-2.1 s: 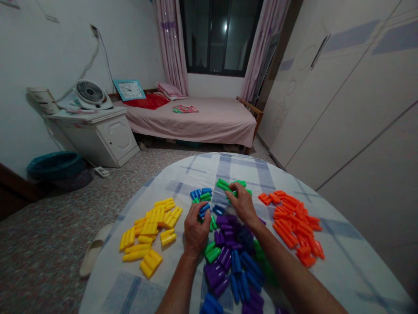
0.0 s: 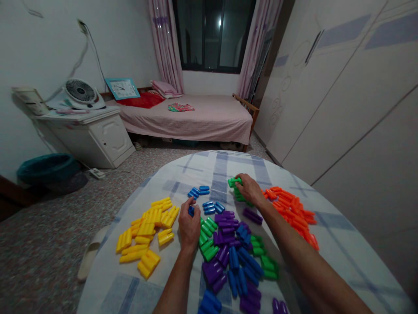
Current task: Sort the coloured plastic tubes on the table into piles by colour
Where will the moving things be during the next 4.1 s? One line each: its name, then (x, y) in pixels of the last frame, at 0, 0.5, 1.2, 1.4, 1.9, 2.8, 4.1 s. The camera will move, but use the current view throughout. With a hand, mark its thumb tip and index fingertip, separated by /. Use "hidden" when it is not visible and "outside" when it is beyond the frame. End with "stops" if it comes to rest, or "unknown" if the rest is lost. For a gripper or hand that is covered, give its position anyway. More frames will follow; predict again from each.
handful of blue plastic tubes: (244, 260) (244, 260) (244, 260) (244, 260) (244, 260) (244, 260) (231, 266)
left hand: (196, 205)/(195, 198) (188, 202)/(193, 199) (190, 202)/(194, 199) (190, 203)/(194, 199) (184, 203)/(192, 199) (193, 208)/(195, 199) (194, 210)/(194, 200)
right hand: (237, 184)/(234, 180) (251, 216)/(248, 215) (212, 211)/(206, 201) (214, 212)/(208, 201) (207, 198)/(203, 180) (259, 256)/(252, 246) (236, 270)/(230, 263)

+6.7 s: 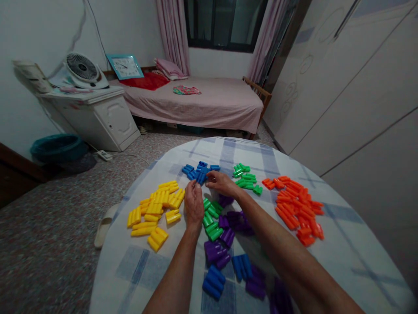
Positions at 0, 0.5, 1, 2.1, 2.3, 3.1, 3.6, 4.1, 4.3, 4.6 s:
handful of green plastic tubes: (212, 214) (210, 217) (206, 217) (228, 193) (242, 174) hidden hidden hidden hidden hidden
green plastic tube block: (215, 231) (215, 231) (215, 231) (215, 231) (215, 231) (211, 239) (271, 233) (267, 232) (267, 231) (285, 226)
left hand: (198, 186)/(197, 180) (190, 186)/(193, 182) (191, 185)/(196, 183) stops
right hand: (208, 183)/(207, 175) (212, 232)/(204, 202) (203, 228)/(198, 208) (225, 199)/(221, 185) (241, 180)/(240, 169) (213, 242)/(209, 238) (270, 229)/(262, 224) (263, 238)/(260, 222) (263, 235)/(260, 222) (274, 225)/(268, 222)

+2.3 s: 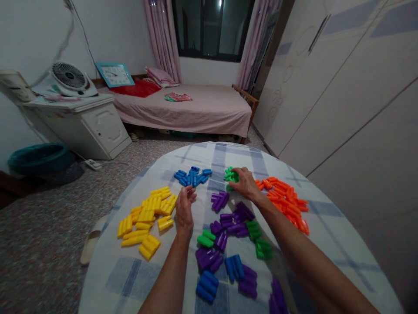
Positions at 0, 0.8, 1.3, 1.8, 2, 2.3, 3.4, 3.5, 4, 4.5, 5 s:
green plastic tube block: (206, 239) (200, 241) (257, 230) (254, 231) (255, 229) (269, 222) hidden hidden hidden hidden hidden
green plastic tube block: (263, 249) (263, 249) (263, 249) (263, 249) (263, 249) (263, 249) (264, 249) (263, 235) (262, 196) (260, 183) hidden
right hand: (231, 182)/(230, 172) (205, 245)/(201, 242) (258, 228)/(251, 224) (254, 237)/(250, 222) (253, 235)/(251, 222) (262, 223)/(257, 221) (264, 254)/(253, 246) (260, 234)/(252, 228) (262, 202)/(258, 192) (258, 184)/(256, 181) (234, 192)/(245, 179)

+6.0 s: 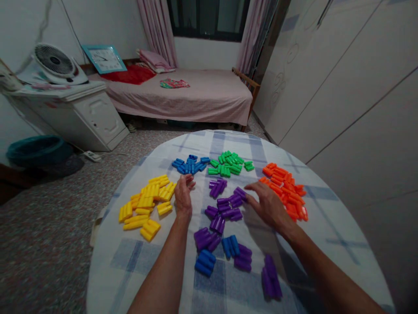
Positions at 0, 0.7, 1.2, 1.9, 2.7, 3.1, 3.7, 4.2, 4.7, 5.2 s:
blue plastic tube block: (205, 263) (203, 265) (203, 274) (204, 285) (200, 177) (199, 180) hidden hidden hidden hidden
left hand: (181, 176)/(190, 176) (180, 176)/(190, 176) (180, 176)/(190, 176) (180, 177)/(190, 176) (179, 177)/(189, 176) (180, 177)/(188, 176) (194, 180)/(199, 179) (221, 187)/(221, 179) (224, 186)/(223, 180) (227, 187)/(227, 184)
right hand: (248, 196)/(244, 193) (217, 277)/(203, 263) (211, 270)/(200, 265) (217, 286)/(199, 277) (206, 177)/(208, 162) (258, 293)/(264, 248) (250, 218)/(259, 201) (255, 220)/(258, 205) (238, 185)/(237, 176) (232, 187)/(228, 181)

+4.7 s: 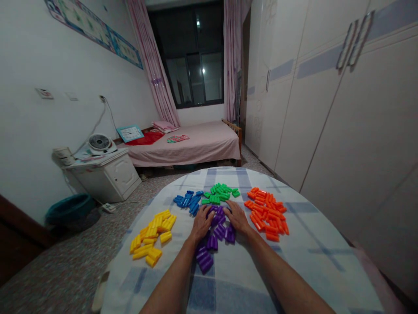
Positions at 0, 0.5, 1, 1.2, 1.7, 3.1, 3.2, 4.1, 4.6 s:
bunch of yellow plastic tubes: (153, 236) (153, 236) (153, 236) (153, 238) (156, 238) (176, 254) stops
bunch of blue plastic tubes: (189, 201) (189, 201) (189, 201) (189, 201) (189, 201) (188, 201) (188, 200) (178, 199) (185, 197)
left hand: (213, 211)/(213, 207) (214, 211)/(216, 210) (163, 214)/(164, 209) (138, 233)/(141, 228) (144, 225)/(148, 220) (199, 213)/(204, 202) (201, 211)/(205, 201) (199, 195)/(201, 191) (178, 193)/(177, 188)
right hand: (224, 209)/(224, 202) (219, 211)/(217, 207) (214, 269)/(205, 242) (199, 281)/(190, 263) (163, 227)/(164, 215) (211, 205)/(205, 197) (208, 205)/(203, 199) (211, 189)/(208, 189) (229, 191)/(229, 181)

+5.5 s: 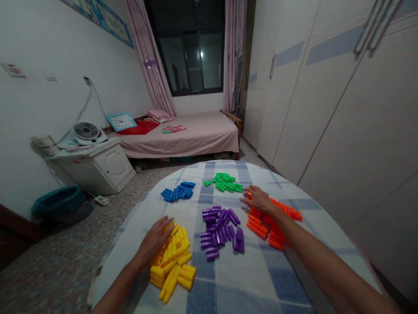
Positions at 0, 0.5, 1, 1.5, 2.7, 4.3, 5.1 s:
bunch of orange plastic tubes: (270, 221) (275, 226) (279, 226) (283, 239) (279, 241) (274, 233) (271, 235)
bunch of purple plastic tubes: (221, 230) (221, 230) (221, 230) (221, 230) (218, 218) (219, 221) (219, 221)
left hand: (171, 227)/(173, 220) (204, 240)/(207, 230) (266, 221)/(259, 211) (277, 243)/(267, 224) (210, 215)/(205, 209) (294, 283)/(267, 235) (172, 188)/(166, 185)
right hand: (244, 199)/(245, 191) (272, 201)/(269, 198) (283, 209)/(277, 205) (283, 210)/(277, 202) (226, 214)/(227, 205) (288, 229)/(291, 217) (289, 213)/(284, 203)

